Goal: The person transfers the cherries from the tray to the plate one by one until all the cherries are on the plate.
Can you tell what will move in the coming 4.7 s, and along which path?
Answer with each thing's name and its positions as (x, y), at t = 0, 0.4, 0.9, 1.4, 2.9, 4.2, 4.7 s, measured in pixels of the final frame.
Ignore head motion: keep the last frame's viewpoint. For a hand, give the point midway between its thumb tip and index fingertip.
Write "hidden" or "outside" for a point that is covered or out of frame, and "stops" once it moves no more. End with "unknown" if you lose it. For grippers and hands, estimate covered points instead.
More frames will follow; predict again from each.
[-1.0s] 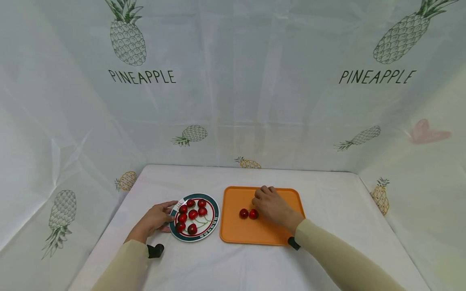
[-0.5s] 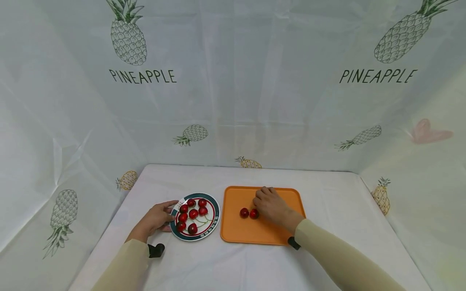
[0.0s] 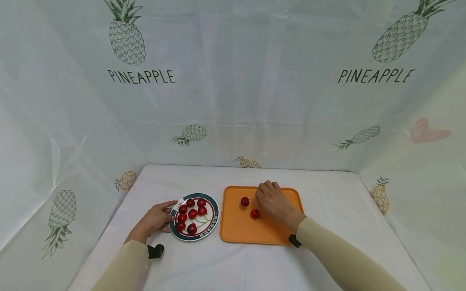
red cherry with green stem: (245, 201) (239, 200) (217, 206) (205, 213) (199, 219) stops
right hand: (262, 200) (255, 200) (233, 205) (221, 213) (221, 214) (251, 206) (265, 210)

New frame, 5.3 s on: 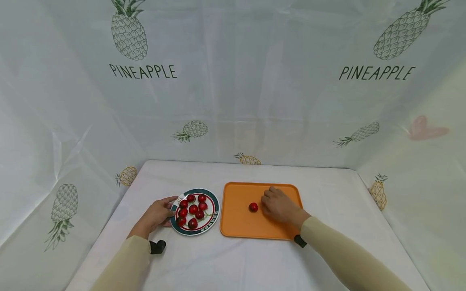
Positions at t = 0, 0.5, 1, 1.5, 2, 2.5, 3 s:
red cherry with green stem: (253, 207) (245, 204) (223, 200) (208, 196) (206, 198) (208, 201) (210, 201)
right hand: (265, 209) (257, 209) (234, 208) (215, 208) (213, 211) (211, 213) (216, 212)

